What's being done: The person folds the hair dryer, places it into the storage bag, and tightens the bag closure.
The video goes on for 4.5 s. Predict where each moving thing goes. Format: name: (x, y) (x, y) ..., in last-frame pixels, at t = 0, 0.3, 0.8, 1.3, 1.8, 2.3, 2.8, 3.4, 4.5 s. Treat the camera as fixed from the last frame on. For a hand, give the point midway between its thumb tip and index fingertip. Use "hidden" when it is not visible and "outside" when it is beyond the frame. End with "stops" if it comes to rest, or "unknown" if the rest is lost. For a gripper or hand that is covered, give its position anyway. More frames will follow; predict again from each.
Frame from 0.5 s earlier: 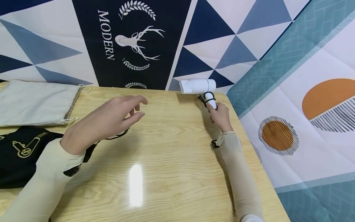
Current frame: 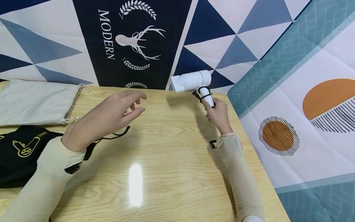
white folding hair dryer with black cord: (196, 83) (188, 83) (172, 84) (158, 90) (150, 95) (154, 93) (157, 94) (163, 98) (161, 97)
left hand: (150, 104) (150, 103) (146, 95) (143, 92) (147, 92) (150, 88) (152, 88) (158, 93) (154, 92)
right hand: (210, 103) (205, 103) (193, 105) (184, 109) (178, 113) (180, 110) (182, 108) (185, 108) (188, 106)

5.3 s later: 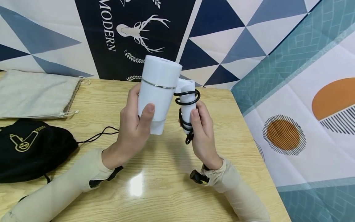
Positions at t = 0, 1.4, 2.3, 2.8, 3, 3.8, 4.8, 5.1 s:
white folding hair dryer with black cord: (165, 96) (157, 89) (157, 98) (155, 105) (153, 106) (147, 110) (144, 108) (141, 108)
light gray drawstring bag: (34, 95) (34, 95) (34, 95) (34, 95) (34, 95) (34, 95) (27, 95) (25, 95)
left hand: (157, 94) (150, 86) (155, 95) (143, 109) (129, 107) (84, 88) unknown
right hand: (194, 105) (181, 108) (181, 106) (181, 105) (180, 106) (174, 108) (170, 106) (168, 106)

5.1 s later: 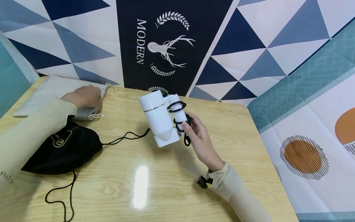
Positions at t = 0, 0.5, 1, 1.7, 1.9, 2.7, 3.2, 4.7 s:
white folding hair dryer with black cord: (164, 117) (161, 118) (143, 114) (129, 110) (124, 110) (111, 107) (105, 108) (94, 106)
left hand: (104, 102) (95, 96) (89, 90) (89, 89) (89, 90) (89, 88) (90, 86) (95, 87)
right hand: (188, 118) (184, 117) (168, 111) (151, 106) (146, 105) (131, 100) (122, 100) (99, 95)

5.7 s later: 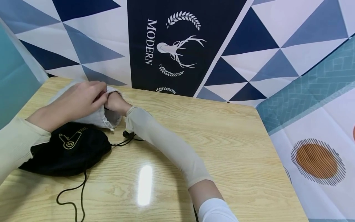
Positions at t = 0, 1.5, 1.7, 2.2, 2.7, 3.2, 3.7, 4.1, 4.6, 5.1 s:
light gray drawstring bag: (82, 104) (84, 101) (86, 101) (87, 101) (87, 103) (87, 98) (89, 98) (93, 105) (88, 108) (81, 107)
left hand: (109, 96) (117, 111) (119, 117) (122, 126) (121, 136) (115, 123) (113, 113) (94, 117) (73, 135) unknown
right hand: (108, 99) (126, 95) (134, 93) (136, 95) (137, 101) (141, 100) (143, 84) (144, 82) (144, 80) (144, 67)

